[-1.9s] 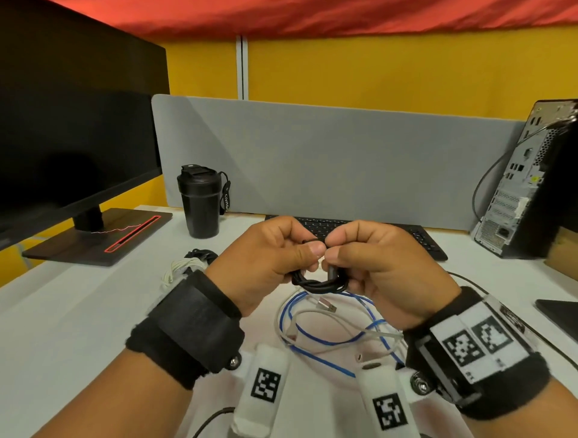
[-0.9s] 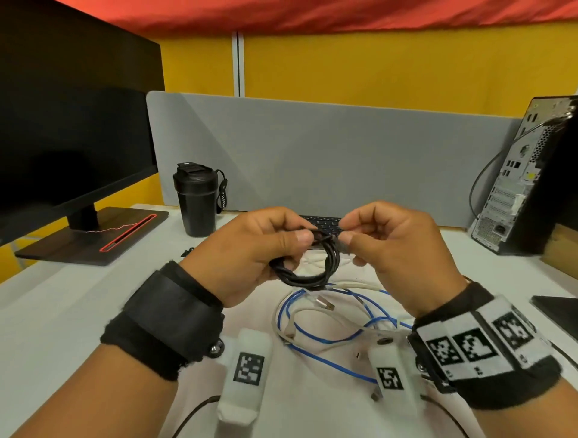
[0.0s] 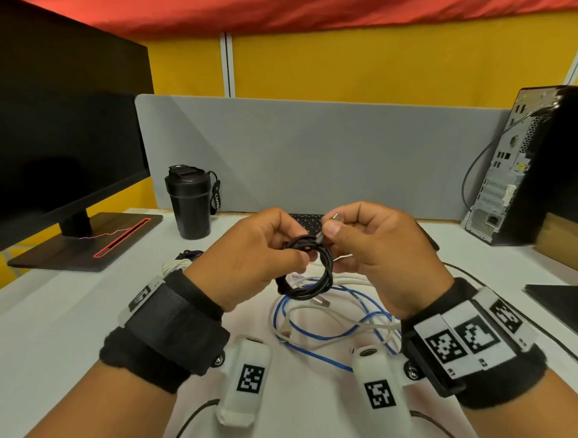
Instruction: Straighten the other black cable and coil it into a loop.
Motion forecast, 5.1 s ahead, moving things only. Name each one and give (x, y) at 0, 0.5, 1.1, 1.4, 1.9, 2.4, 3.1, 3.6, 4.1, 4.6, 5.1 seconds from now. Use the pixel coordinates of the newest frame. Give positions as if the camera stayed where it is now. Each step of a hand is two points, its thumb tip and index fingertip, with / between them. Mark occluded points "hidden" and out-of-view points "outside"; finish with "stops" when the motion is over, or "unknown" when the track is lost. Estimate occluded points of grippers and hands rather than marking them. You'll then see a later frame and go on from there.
black cable: (306, 268) (288, 275) (309, 259) (312, 273) (295, 262) (303, 259) (314, 253) (309, 252) (314, 248) (311, 244) (289, 247)
left hand: (310, 255)/(307, 238) (309, 246)/(314, 223) (304, 236)/(316, 212) (308, 247)/(317, 238) (294, 227)/(306, 239) (292, 218)/(306, 225) (300, 228)/(311, 214) (298, 224)/(296, 207) (298, 223)/(310, 222) (297, 227)/(309, 206) (279, 224)/(294, 214)
right hand: (326, 225)/(323, 226) (319, 230)/(316, 244) (325, 241)/(327, 227) (316, 247)/(329, 225) (328, 251)/(338, 221) (309, 243)/(312, 246) (324, 242)/(325, 238) (326, 235)/(321, 235) (322, 237)/(324, 231) (319, 243)/(316, 235) (314, 245)/(308, 235)

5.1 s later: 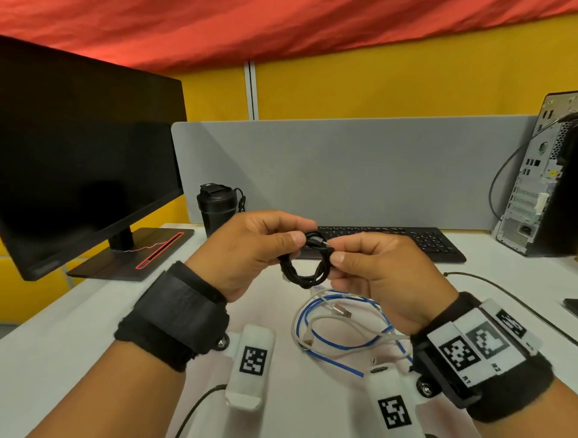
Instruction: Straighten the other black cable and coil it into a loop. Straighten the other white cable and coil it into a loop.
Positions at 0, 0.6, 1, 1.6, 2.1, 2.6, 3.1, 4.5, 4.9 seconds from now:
black cable: (306, 260) (201, 302) (200, 307) stops
white USB cable: (343, 333) (343, 333) (343, 333) (340, 328) (369, 225) (432, 132) (375, 199) (365, 219) (330, 227)
left hand: (299, 238)/(313, 229) (210, 281)/(214, 279) (236, 270)/(237, 273) (323, 293)/(312, 288) (354, 231)/(353, 242) (394, 122)/(401, 126) (308, 247)/(326, 245) (336, 226)/(342, 252) (294, 177)/(305, 175)
right hand: (332, 258)/(326, 248) (359, 236)/(353, 238) (395, 222)/(391, 223) (423, 244)/(418, 245) (390, 282)/(396, 280) (358, 266)/(363, 275) (417, 202)/(407, 197) (388, 203)/(386, 206) (347, 249)/(340, 256)

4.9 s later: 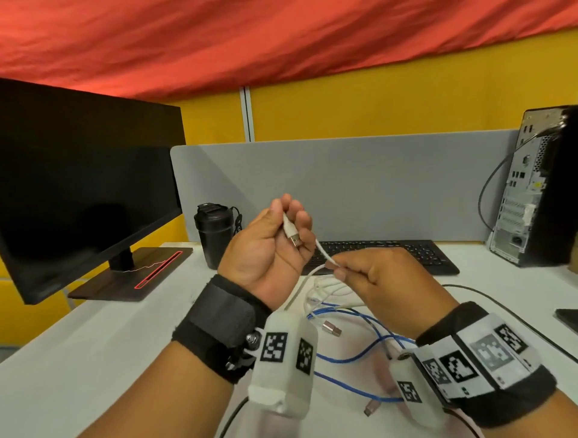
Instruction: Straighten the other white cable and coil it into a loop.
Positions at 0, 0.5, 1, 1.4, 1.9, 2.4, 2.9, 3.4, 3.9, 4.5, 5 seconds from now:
white USB cable: (316, 247) (323, 270) (288, 223) (268, 213) (272, 240) (268, 224) (279, 227) (250, 240) (233, 235) (258, 235) (292, 254)
left hand: (281, 199)/(290, 198) (320, 248)/(321, 268) (285, 234)/(298, 256) (256, 209)/(262, 221) (274, 224)/(281, 247) (252, 209)/(261, 216) (281, 235)/(291, 256) (239, 218)/(239, 233) (218, 218)/(219, 224) (248, 225)/(260, 230) (281, 239)/(294, 251)
right hand: (334, 267)/(328, 273) (324, 272)/(324, 276) (294, 219)/(302, 211) (303, 192)/(302, 192) (282, 252)/(286, 254) (302, 209)/(302, 213) (290, 222)/(291, 222) (339, 177)/(341, 182) (370, 197)/(371, 205) (342, 202)/(335, 207) (319, 214)/(315, 216)

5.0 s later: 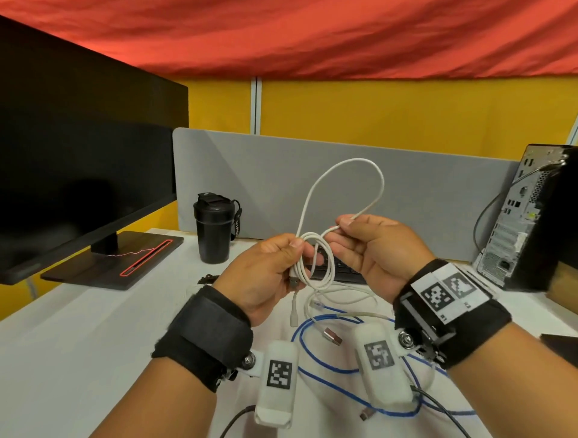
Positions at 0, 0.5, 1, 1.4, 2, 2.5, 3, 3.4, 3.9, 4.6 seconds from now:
white USB cable: (315, 258) (311, 247) (258, 227) (257, 216) (279, 214) (305, 234) (294, 221) (264, 218) (259, 220) (302, 247)
left hand: (300, 241)/(313, 255) (301, 238)/(319, 248) (238, 222)/(254, 225) (233, 207)/(245, 211) (264, 211)/(276, 211) (287, 224)/(302, 229) (281, 221)/(296, 223) (248, 217)/(262, 221) (249, 211)/(260, 215) (289, 229)/(299, 227)
right hand: (341, 220)/(336, 220) (305, 258)/(322, 248) (425, 204)/(421, 191) (433, 224)/(430, 228) (335, 188)/(332, 215) (311, 215)/(316, 211) (283, 218)/(298, 236) (330, 222)/(336, 225) (323, 326)/(328, 335) (347, 277)/(350, 278)

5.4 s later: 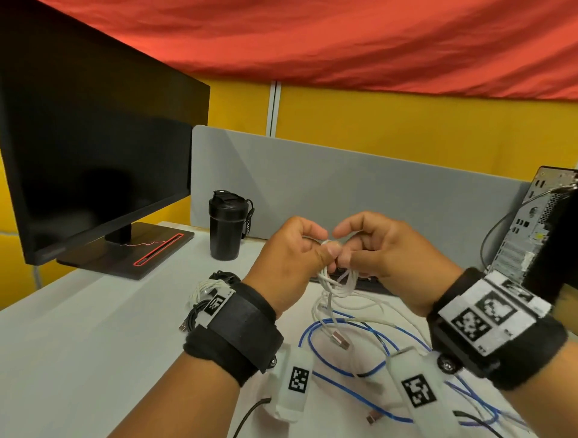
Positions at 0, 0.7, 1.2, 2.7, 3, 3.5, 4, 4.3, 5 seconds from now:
white USB cable: (337, 273) (341, 297) (318, 257) (347, 269) (329, 261) (322, 259) (326, 250) (355, 281) (326, 257)
left hand: (337, 244)/(327, 239) (361, 281)/(350, 259) (314, 229)/(320, 235) (352, 257)/(350, 225) (323, 243)/(320, 249) (320, 241)/(321, 237) (315, 240)/(322, 220) (349, 277)/(338, 264) (320, 239)/(325, 244)
right hand: (340, 257)/(336, 235) (374, 181)/(373, 175) (349, 294)/(344, 302) (375, 215)/(370, 206) (364, 283)/(356, 286) (322, 260)/(327, 238) (376, 217)/(363, 201) (352, 221)/(341, 219) (359, 269)/(353, 274)

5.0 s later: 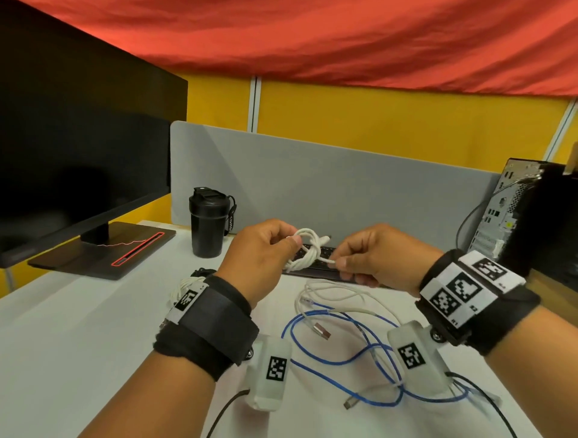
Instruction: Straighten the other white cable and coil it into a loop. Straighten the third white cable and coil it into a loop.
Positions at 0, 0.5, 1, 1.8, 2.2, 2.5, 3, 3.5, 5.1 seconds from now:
white USB cable: (305, 250) (304, 254) (315, 242) (314, 259) (312, 268) (306, 259) (297, 253) (305, 249) hidden
left hand: (299, 232)/(303, 237) (306, 242)/(304, 235) (311, 245)/(299, 232) (321, 244)/(317, 245) (321, 254)/(304, 255) (315, 253)/(296, 249) (299, 232)/(305, 235) (300, 236)/(304, 231) unknown
right hand: (338, 261)/(331, 265) (308, 253)/(313, 242) (353, 196)/(355, 189) (336, 257)/(333, 265) (315, 261)/(327, 260) (317, 252)/(319, 254) (308, 242)/(308, 240) (318, 241)/(319, 229) (393, 289)/(390, 288)

